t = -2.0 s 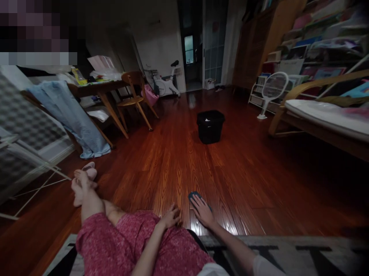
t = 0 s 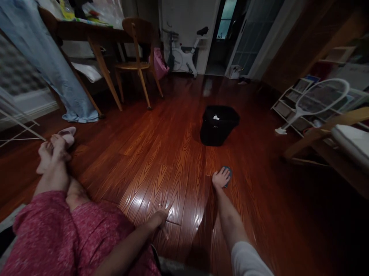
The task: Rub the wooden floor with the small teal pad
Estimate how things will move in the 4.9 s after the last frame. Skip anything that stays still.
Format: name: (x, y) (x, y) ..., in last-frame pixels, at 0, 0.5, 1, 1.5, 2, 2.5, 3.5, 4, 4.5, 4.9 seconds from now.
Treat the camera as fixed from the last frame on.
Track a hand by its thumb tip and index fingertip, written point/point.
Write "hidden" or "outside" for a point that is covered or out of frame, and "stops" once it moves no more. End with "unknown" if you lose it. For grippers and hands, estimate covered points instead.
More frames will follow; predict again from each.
small teal cleaning pad: (226, 176) (195, 167) (187, 179) (183, 192) (180, 197) (181, 195) (172, 176) (165, 165) (159, 155) (143, 158)
right hand: (217, 172)/(224, 167) (188, 170)/(191, 162) (181, 184)/(182, 173) (176, 199)/(178, 188) (174, 204)/(177, 192) (173, 205)/(177, 192) (165, 182)/(169, 173) unknown

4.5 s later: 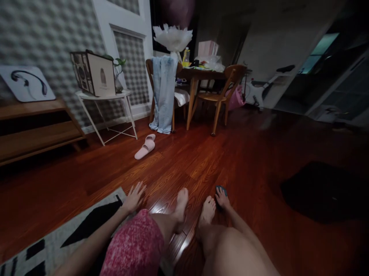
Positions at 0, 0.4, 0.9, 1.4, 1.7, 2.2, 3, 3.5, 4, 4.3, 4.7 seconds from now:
small teal cleaning pad: (222, 192) (204, 187) (205, 187) (182, 182) (171, 200) (172, 196) (171, 211) (157, 205) (164, 205) (159, 208) (172, 211)
left hand: (141, 197)/(147, 186) (170, 197)/(173, 187) (209, 199)/(213, 194) (183, 185)/(185, 180) (176, 207)/(175, 198) (176, 207)/(179, 196) (175, 224)/(177, 210) (163, 214)/(163, 201) (166, 218)/(170, 205) (164, 219)/(165, 205) (176, 222)/(177, 208)
right hand: (216, 192)/(216, 187) (201, 188)/(200, 184) (211, 197)/(208, 190) (216, 201)/(209, 193) (207, 203)/(202, 195) (241, 224)/(230, 213) (189, 226)/(185, 219) (178, 221)/(180, 213) (172, 214)/(177, 205) (213, 230)/(204, 216) (209, 237)/(203, 222)

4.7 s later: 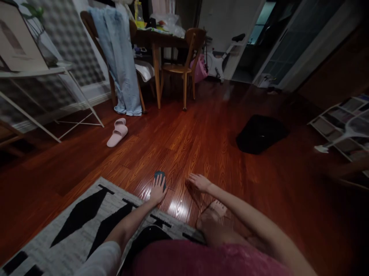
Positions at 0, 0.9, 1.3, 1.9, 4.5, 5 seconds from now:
small teal cleaning pad: (160, 180) (175, 187) (140, 180) (170, 183) (154, 182) (154, 182)
left hand: (165, 187)/(164, 176) (178, 197)/(180, 185) (150, 182)/(146, 174) (172, 193)/(176, 182) (208, 198)/(219, 194) unknown
right hand: (192, 186)/(186, 178) (192, 192)/(188, 183) (195, 193)/(190, 185) (201, 193)/(193, 187) unknown

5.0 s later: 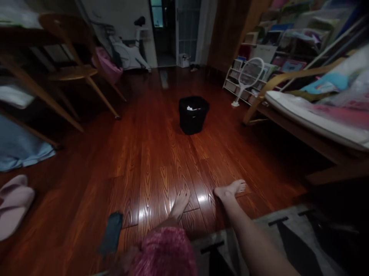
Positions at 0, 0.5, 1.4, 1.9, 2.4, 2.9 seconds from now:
small teal cleaning pad: (111, 233) (115, 230) (124, 220) (124, 214) (119, 221) (130, 221)

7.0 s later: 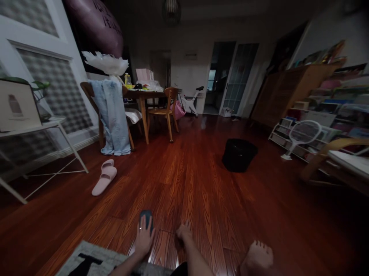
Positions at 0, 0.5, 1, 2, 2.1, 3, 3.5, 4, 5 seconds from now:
small teal cleaning pad: (146, 221) (150, 213) (130, 219) (173, 209) (183, 200) (139, 203) (185, 186) (194, 201) (229, 199)
left hand: (154, 229)/(153, 215) (151, 219)/(154, 209) (137, 224)/(134, 216) (119, 221)/(112, 218) (119, 222)/(112, 218) (119, 222)/(112, 216) (119, 221)/(112, 217) (118, 220)/(111, 218) (137, 225)/(129, 218)

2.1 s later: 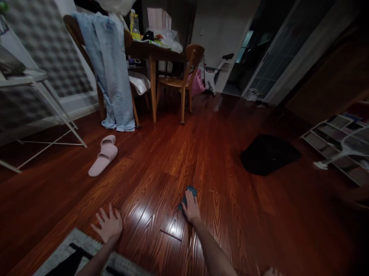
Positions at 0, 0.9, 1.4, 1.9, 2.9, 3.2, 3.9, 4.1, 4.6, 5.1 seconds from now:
small teal cleaning pad: (189, 197) (139, 193) (194, 182) (202, 201) (246, 208) (202, 190) (206, 190) (227, 199) (159, 212) (231, 196)
left hand: (116, 211)/(109, 204) (116, 212)/(109, 203) (117, 211)/(109, 204) (115, 210)/(108, 204) (135, 218)/(127, 208) stops
right hand: (184, 202)/(185, 192) (136, 207)/(135, 195) (188, 188)/(190, 180) (193, 210)/(195, 198) (192, 192)/(192, 190) (176, 201)/(178, 195) (202, 195)/(201, 186) (217, 198)/(220, 192) (160, 229)/(154, 213) (224, 196)/(225, 190)

